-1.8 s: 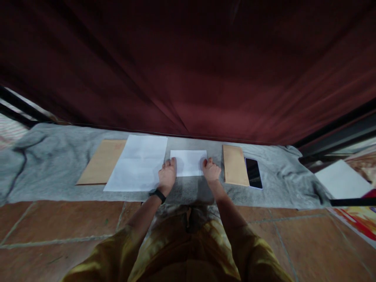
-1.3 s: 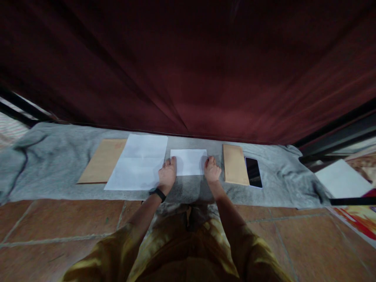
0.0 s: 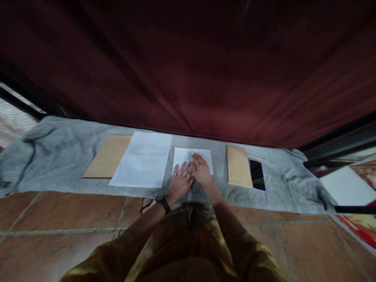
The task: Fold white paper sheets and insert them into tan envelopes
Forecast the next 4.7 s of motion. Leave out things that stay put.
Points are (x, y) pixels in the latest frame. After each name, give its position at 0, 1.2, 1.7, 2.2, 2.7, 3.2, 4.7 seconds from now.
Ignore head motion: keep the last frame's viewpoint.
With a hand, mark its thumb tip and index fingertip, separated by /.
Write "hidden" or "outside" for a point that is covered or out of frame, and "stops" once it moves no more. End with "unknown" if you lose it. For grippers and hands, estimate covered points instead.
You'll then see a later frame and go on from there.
left hand: (193, 179)/(194, 168) (187, 162)/(186, 153) (188, 174)/(188, 163) (188, 173)/(188, 163) unknown
right hand: (194, 163)/(192, 157) (192, 166)/(192, 157) (192, 165)/(191, 157) (198, 159)/(199, 151) (204, 162)/(207, 154) (194, 169)/(192, 161) (209, 171)/(213, 163)

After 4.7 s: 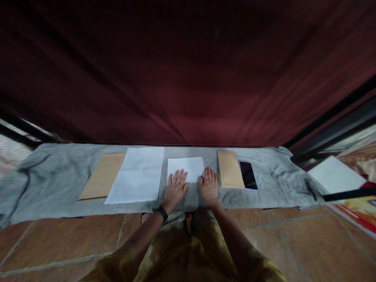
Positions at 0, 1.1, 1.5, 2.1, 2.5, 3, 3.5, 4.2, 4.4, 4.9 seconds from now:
folded white paper sheet: (186, 170) (186, 168) (186, 158) (184, 178) (187, 183) (187, 178) stops
left hand: (186, 184)/(187, 174) (187, 185)/(185, 174) (187, 173)/(186, 164) (178, 190)/(176, 186) (175, 189)/(176, 182) (172, 181)/(170, 169) (182, 186)/(184, 176) (181, 178)/(177, 168) (179, 179)/(175, 169) (188, 182)/(185, 172)
right hand: (202, 178)/(205, 169) (201, 172)/(200, 171) (201, 167)/(198, 163) (180, 201)/(176, 197) (186, 191)/(182, 185) (184, 184)/(184, 177) (185, 180)/(184, 173) (194, 177)/(195, 168) (197, 178)/(198, 168) (198, 178)/(199, 169)

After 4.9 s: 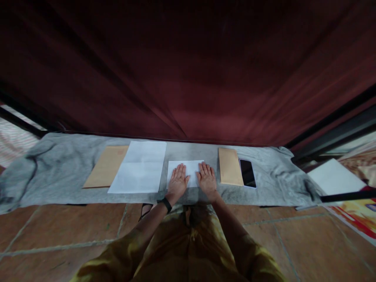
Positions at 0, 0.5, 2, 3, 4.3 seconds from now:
folded white paper sheet: (186, 174) (187, 174) (187, 174) (188, 174) (180, 180)
left hand: (189, 177)/(187, 167) (178, 178)/(175, 169) (175, 180)/(174, 171) (173, 182)/(172, 178) (187, 207)/(187, 207)
right hand: (198, 173)/(200, 164) (199, 173)/(200, 164) (203, 175)/(206, 166) (206, 188)/(208, 178) (198, 197)/(187, 190)

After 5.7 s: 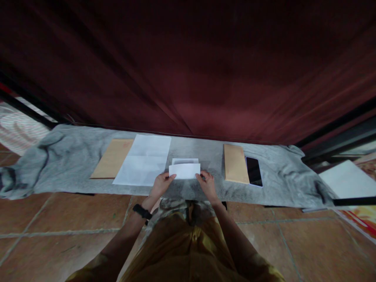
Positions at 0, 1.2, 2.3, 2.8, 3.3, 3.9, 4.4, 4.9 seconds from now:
left hand: (175, 175)/(174, 179) (175, 171)/(171, 166) (175, 169)/(174, 165) (175, 169)/(174, 165) (174, 168)/(174, 165) (174, 168)/(174, 165) (174, 169)/(175, 165) (189, 183)/(189, 173)

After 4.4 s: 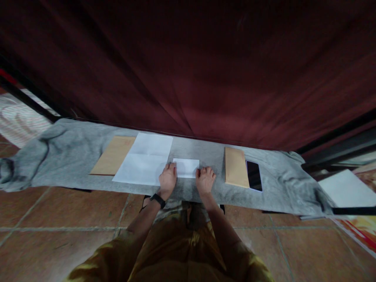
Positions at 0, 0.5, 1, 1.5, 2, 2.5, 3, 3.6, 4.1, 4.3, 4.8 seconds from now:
left hand: (174, 169)/(175, 165) (189, 183)/(190, 174) (190, 188)/(190, 177) (190, 188)/(190, 177) (186, 190)/(188, 179) (186, 191)/(182, 176) (184, 182)/(182, 171) (187, 175)/(184, 164) (184, 176)/(184, 164) (185, 174)/(185, 164) (188, 171)/(184, 161)
right hand: (199, 171)/(201, 172) (199, 171)/(201, 172) (199, 171)/(202, 172) (200, 172)/(202, 172) (183, 181)/(182, 173) (188, 188)/(192, 175) (191, 188)/(195, 175) (193, 184)/(194, 175) (188, 171)/(190, 162) (190, 171)/(191, 162) (190, 171)/(194, 162)

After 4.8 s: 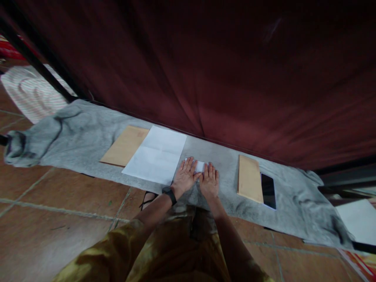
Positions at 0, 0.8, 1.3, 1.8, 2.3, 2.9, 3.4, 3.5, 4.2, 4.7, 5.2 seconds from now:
left hand: (199, 174)/(196, 162) (194, 179)/(197, 167) (199, 200)/(200, 181) (195, 201)/(196, 182) (194, 199)/(194, 183) (195, 199)/(196, 182) (194, 198)/(197, 183) (194, 197)/(197, 183) (189, 183)/(193, 175) (196, 198)/(199, 186) (196, 202)/(197, 189)
right hand: (201, 175)/(206, 165) (207, 176)/(209, 166) (207, 176)/(209, 166) (210, 178)/(212, 168) (190, 178)/(190, 169) (204, 175)/(205, 165) (207, 166)/(206, 162) (208, 166)/(206, 164) (211, 179)/(212, 181) (213, 183)/(211, 177) (194, 184)/(190, 178)

